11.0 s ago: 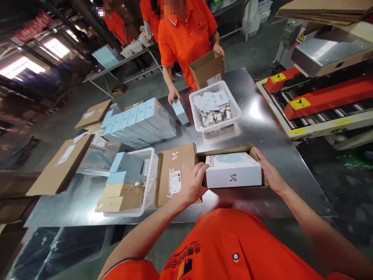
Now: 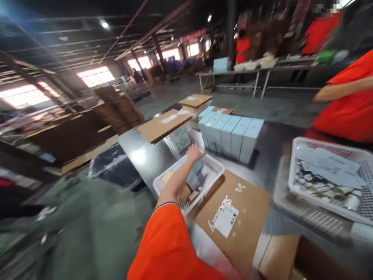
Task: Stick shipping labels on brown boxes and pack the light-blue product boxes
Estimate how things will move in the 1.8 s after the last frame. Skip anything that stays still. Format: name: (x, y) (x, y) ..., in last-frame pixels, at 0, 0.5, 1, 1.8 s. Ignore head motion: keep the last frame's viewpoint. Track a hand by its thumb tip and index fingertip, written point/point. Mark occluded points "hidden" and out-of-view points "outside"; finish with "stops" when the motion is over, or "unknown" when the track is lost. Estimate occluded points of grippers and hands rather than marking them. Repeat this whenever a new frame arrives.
light-blue product box: (196, 163) (285, 203) outside outside
left hand: (210, 152)/(204, 146) (256, 188)/(258, 158) outside outside/(340, 272)

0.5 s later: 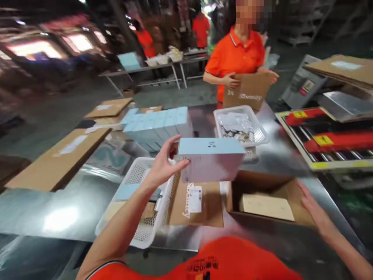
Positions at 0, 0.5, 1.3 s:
light-blue product box: (210, 158) (296, 209) (270, 189)
left hand: (189, 160)/(182, 137) (250, 211)/(276, 201) (263, 198)/(253, 177)

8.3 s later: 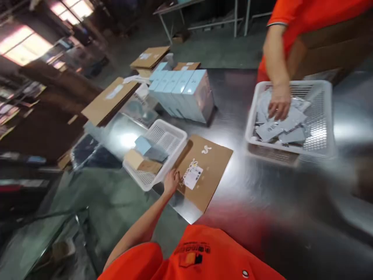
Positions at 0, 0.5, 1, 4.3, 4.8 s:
brown cardboard carton: (201, 171) (200, 175) (195, 203) (208, 202) hidden
light-blue product box: (149, 149) (149, 149) (149, 149) (217, 207) (219, 204)
left hand: (178, 175)/(178, 171) (171, 181)/(171, 176) (138, 237)/(157, 224) (170, 203)/(187, 193) (137, 143)/(128, 134)

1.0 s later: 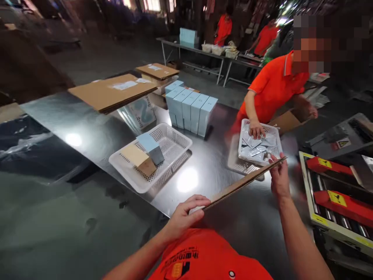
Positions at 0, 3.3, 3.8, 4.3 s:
brown cardboard carton: (242, 183) (227, 194) hidden hidden
light-blue product box: (150, 148) (228, 202) (224, 202) (224, 202)
pale yellow product box: (138, 159) (138, 159) (141, 152) (191, 129)
left hand: (206, 208)/(212, 200) (203, 192)/(217, 184) (167, 135)/(156, 124) (160, 133)/(156, 109)
right hand: (277, 162)/(280, 152) (249, 198)/(255, 186) unknown

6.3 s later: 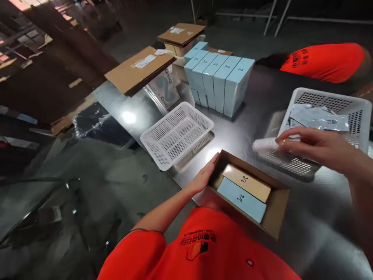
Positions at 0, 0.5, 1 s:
brown cardboard carton: (248, 194) (249, 201) (254, 207)
light-blue product box: (241, 200) (247, 201) (252, 210)
pale yellow product box: (247, 182) (244, 190) (255, 198)
left hand: (213, 165)/(218, 155) (220, 171)/(226, 166) (239, 200)/(235, 185)
right hand: (272, 140)/(269, 142) (278, 216)/(280, 223) unknown

